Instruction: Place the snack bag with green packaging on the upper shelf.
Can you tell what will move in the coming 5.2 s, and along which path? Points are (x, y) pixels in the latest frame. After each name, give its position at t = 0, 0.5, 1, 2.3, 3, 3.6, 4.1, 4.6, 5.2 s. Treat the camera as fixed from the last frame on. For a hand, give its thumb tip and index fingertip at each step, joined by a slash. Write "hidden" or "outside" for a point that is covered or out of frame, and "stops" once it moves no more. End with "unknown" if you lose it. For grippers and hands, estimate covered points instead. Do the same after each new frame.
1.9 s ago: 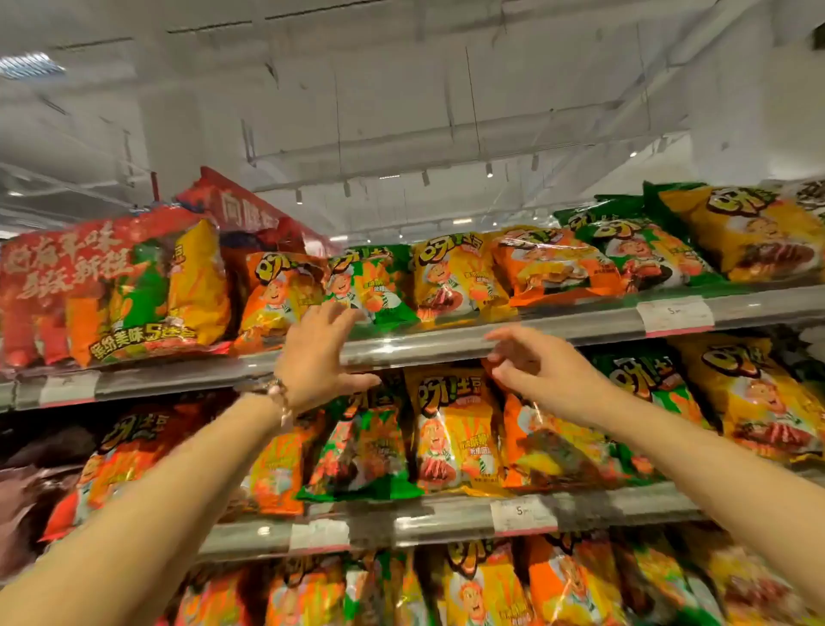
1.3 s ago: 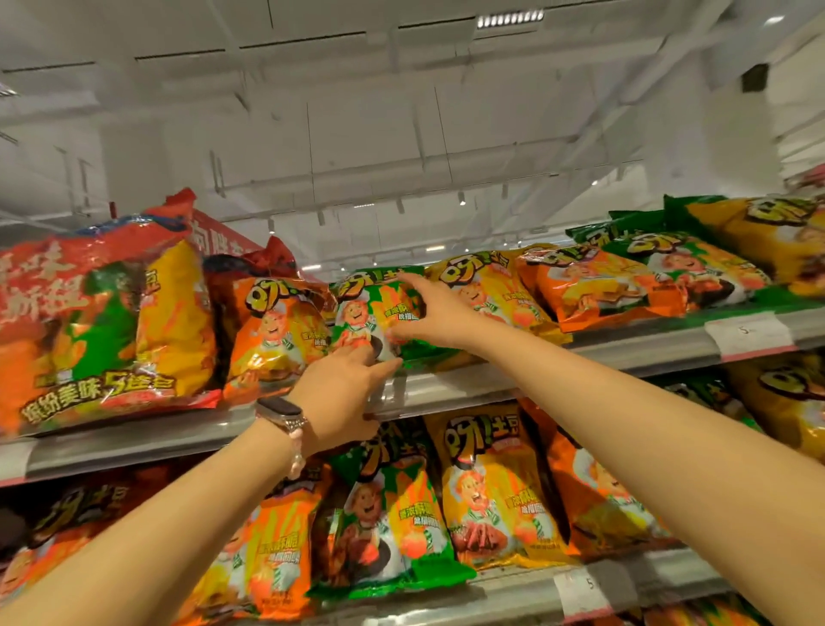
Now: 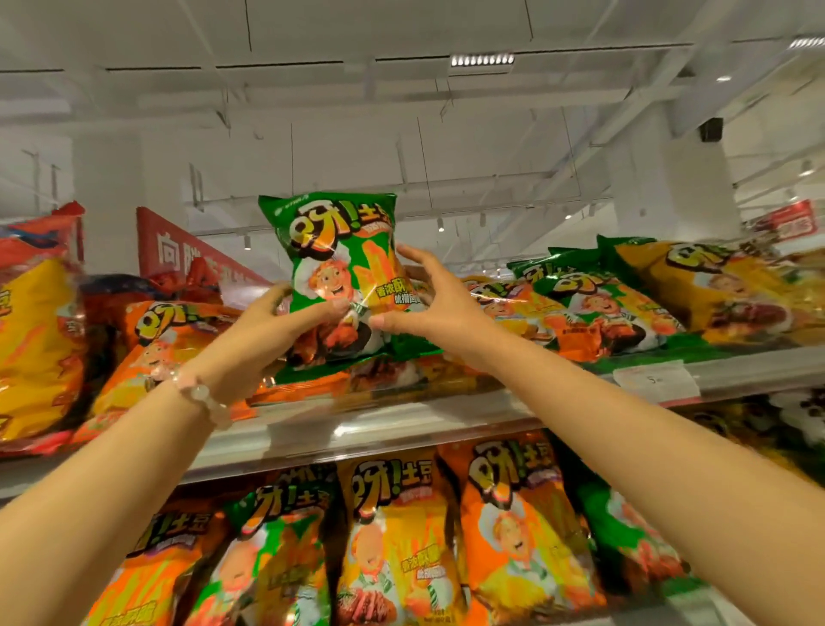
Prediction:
green snack bag: (342, 278) (507, 250) (628, 205) (542, 197) (511, 224) (576, 223) (796, 173) outside outside
orange snack bag: (541, 320) (541, 320) (530, 330) (323, 266) (281, 346) (263, 349) stops
yellow snack bag: (715, 287) (715, 287) (715, 287) (715, 287) (715, 287) (715, 287) (715, 287) (714, 304) (685, 214)
left hand: (347, 303)/(324, 282) (530, 270)/(483, 267) (510, 303)/(466, 308) (336, 265)/(279, 240) (285, 342)/(227, 313) (467, 319)/(435, 274) (741, 311)/(671, 259) (778, 294)/(678, 275) (738, 234)/(674, 189)
right hand: (370, 318)/(393, 249) (531, 249)/(520, 230) (659, 225)/(642, 210) (573, 209)/(555, 204) (534, 239)/(535, 229) (609, 242)/(605, 222) outside/(806, 180) outside outside

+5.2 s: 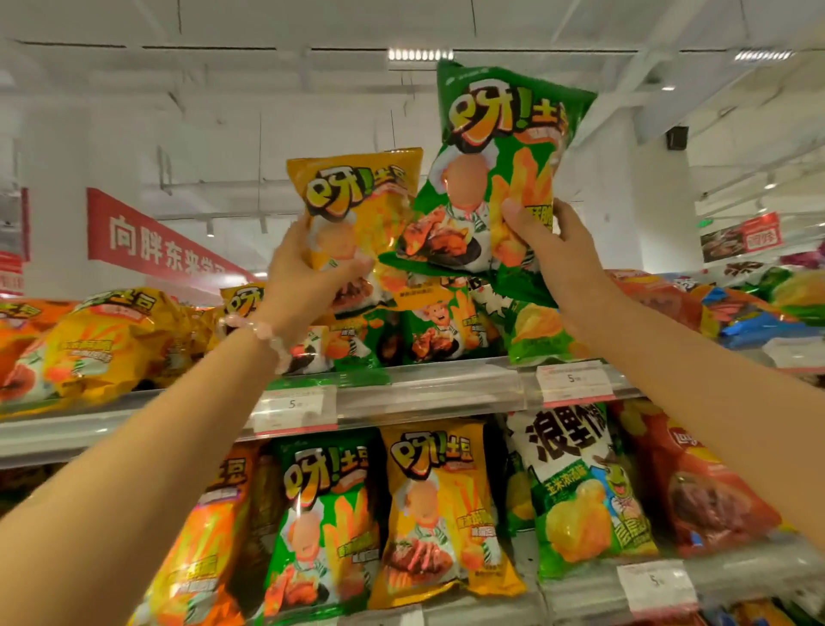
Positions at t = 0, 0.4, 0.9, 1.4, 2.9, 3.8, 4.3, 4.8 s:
green snack bag: (490, 181) (395, 206) (370, 217) (405, 229) (439, 299) (434, 303) (431, 300) (439, 299)
yellow snack bag: (355, 232) (214, 269) (197, 325) (192, 342) stops
left hand: (371, 257)/(326, 207) (213, 282)/(165, 228) (192, 335)/(174, 299) (342, 405)/(326, 296) (359, 433)/(352, 325) (357, 432)/(351, 325) (365, 437)/(348, 329) outside/(353, 503)
right hand: (503, 202)/(522, 193) (393, 226)/(422, 213) (364, 239)/(398, 225) (410, 247)/(435, 229) (449, 304)/(462, 297) (450, 304)/(469, 272) (449, 310)/(464, 271) (420, 503)/(429, 443)

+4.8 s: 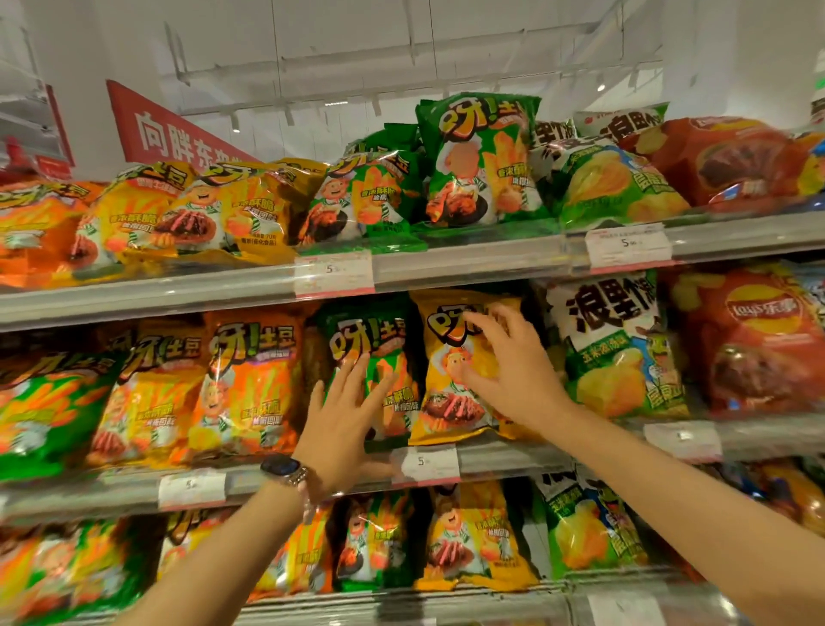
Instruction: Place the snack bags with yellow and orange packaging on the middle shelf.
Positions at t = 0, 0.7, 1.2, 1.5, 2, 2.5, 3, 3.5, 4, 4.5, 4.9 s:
yellow snack bag: (464, 368) (472, 365) (409, 372) (362, 372) (330, 372) (255, 380) stops
orange snack bag: (251, 383) (251, 383) (251, 383) (239, 384) (218, 375) (102, 396) (75, 400) (102, 399) (139, 394) (161, 393) (132, 393)
green snack bag: (52, 413) (52, 413) (52, 413) (52, 413) (52, 413) (52, 413) (52, 413) (52, 413) (52, 413) (20, 409) outside
left hand: (405, 465)/(393, 362) (391, 470)/(375, 368) (336, 435)/(326, 367) (271, 421)/(211, 347) (233, 408)/(193, 336) (108, 440)/(82, 346) (79, 446)/(44, 353) (98, 444)/(61, 356) outside/(2, 373) (31, 439)/(3, 402) outside
right hand: (456, 362)/(465, 311) (461, 389)/(492, 327) (396, 404)/(455, 315) (340, 403)/(412, 312) (303, 400)/(379, 316) (228, 402)/(300, 330) (228, 414)/(295, 350) (80, 414)/(167, 355) (124, 409)/(187, 348) (147, 408)/(206, 349) (111, 403)/(174, 342)

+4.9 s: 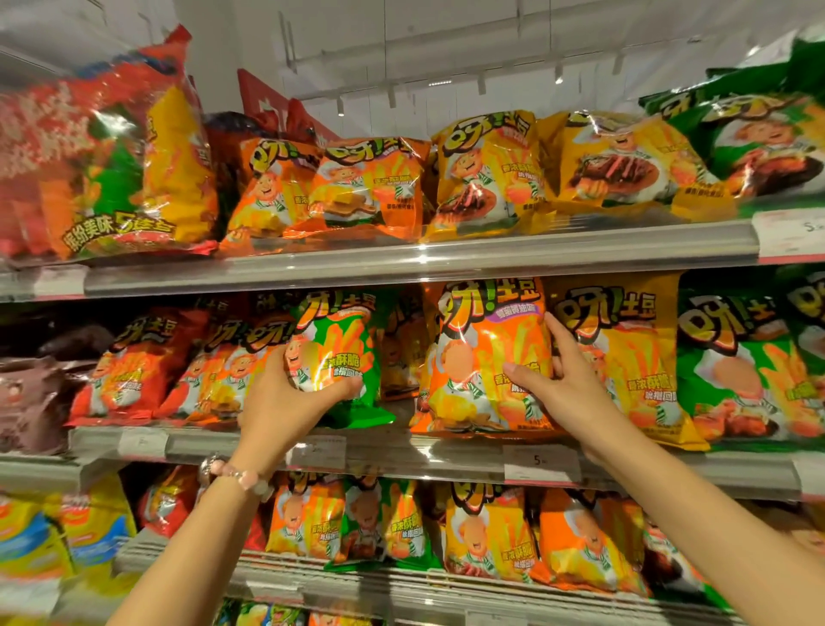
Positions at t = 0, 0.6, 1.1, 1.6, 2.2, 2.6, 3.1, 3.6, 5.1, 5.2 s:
orange snack bag: (487, 358) (374, 354) (376, 360) (372, 359) stops
green snack bag: (335, 358) (260, 379) (278, 382) (363, 377) (523, 387) (787, 399) outside outside stops
left hand: (362, 382)/(306, 348) (288, 415)/(223, 375) (311, 426)/(236, 371) (401, 441)/(312, 372) (447, 396)/(436, 365) (647, 422)/(625, 363) (775, 480)/(779, 358) (764, 481)/(767, 359) (784, 530)/(802, 481) (772, 578)/(776, 533)
right hand: (501, 365)/(540, 307) (373, 363)/(419, 321) (366, 364)/(411, 332) (349, 396)/(409, 333) (533, 407)/(572, 344) outside/(803, 357) outside outside outside outside

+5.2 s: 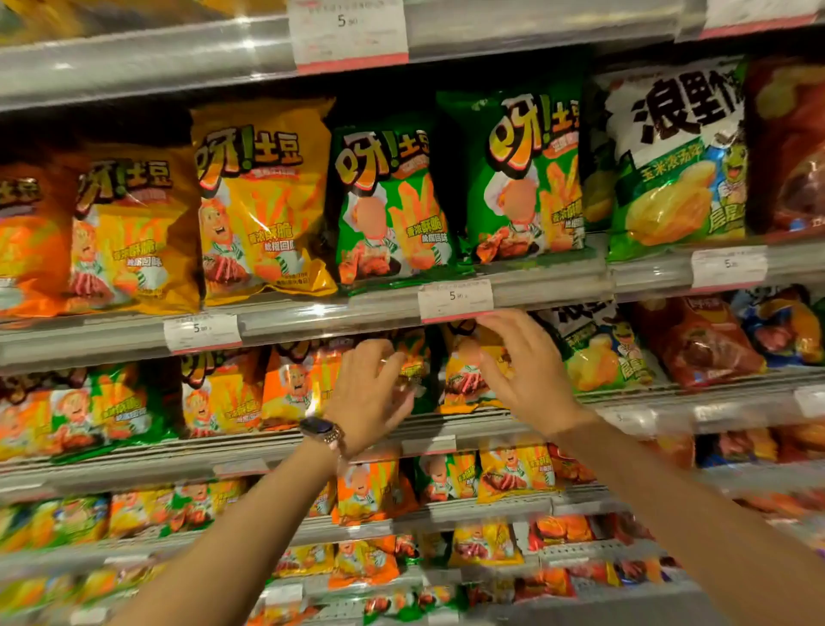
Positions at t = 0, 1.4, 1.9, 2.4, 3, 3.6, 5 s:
yellow snack bag: (474, 368) (481, 368) (456, 384) (422, 386) (335, 381) (322, 380) (297, 384)
orange snack bag: (303, 383) (303, 383) (322, 382) (313, 383) (205, 415) (182, 422) (179, 427)
left hand: (408, 388)/(402, 355) (403, 423)/(390, 366) (346, 398)/(277, 370) (330, 390)/(284, 382) (223, 443)/(185, 386) (196, 454)/(159, 394) (126, 413)/(63, 389)
right hand: (480, 344)/(477, 318) (475, 364)/(517, 314) (455, 402)/(494, 348) (414, 396)/(462, 345) (308, 378)/(377, 338) (298, 381)/(361, 350) (192, 447)/(206, 417)

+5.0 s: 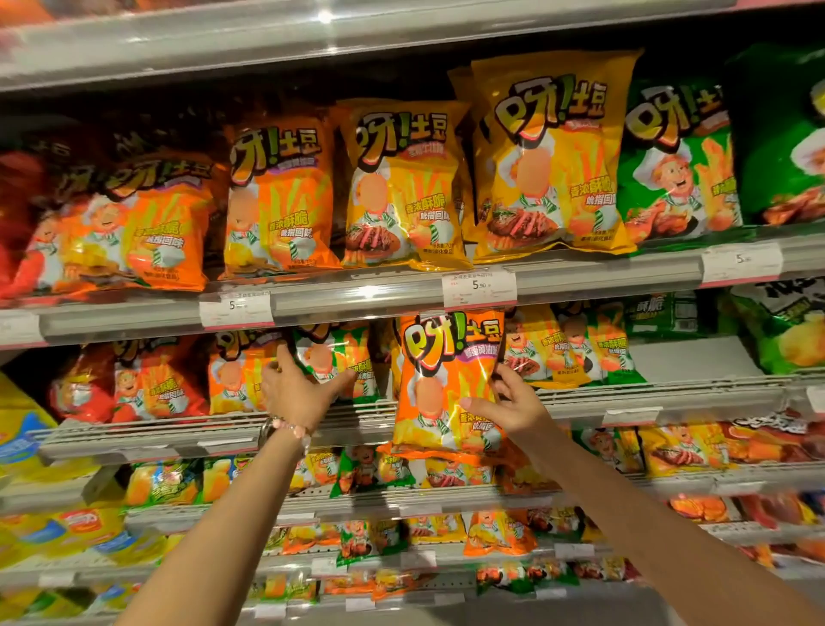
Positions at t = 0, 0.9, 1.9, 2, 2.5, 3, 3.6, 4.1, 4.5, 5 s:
orange snack bag: (449, 383) (429, 376) (339, 365) stops
green snack bag: (335, 361) (306, 395) (230, 422) (237, 424) (325, 423) (485, 405) (702, 360) (696, 330) (672, 337) (682, 331)
left hand: (353, 371)/(285, 347) (306, 404)/(253, 382) (239, 456)/(199, 437) (245, 460)/(216, 444) (337, 478)/(299, 439) (500, 461)/(443, 393) (605, 417)/(580, 333) (548, 393)/(568, 334) (552, 394)/(562, 338) (547, 398)/(567, 345)
right hand: (459, 403)/(465, 375) (437, 381)/(458, 351) (342, 371)/(366, 351) (341, 373)/(367, 348) (327, 431)/(375, 365) (482, 423)/(529, 365) (710, 359)/(730, 333) (709, 315)/(726, 304) (694, 326)/(691, 319) (665, 361)/(697, 318)

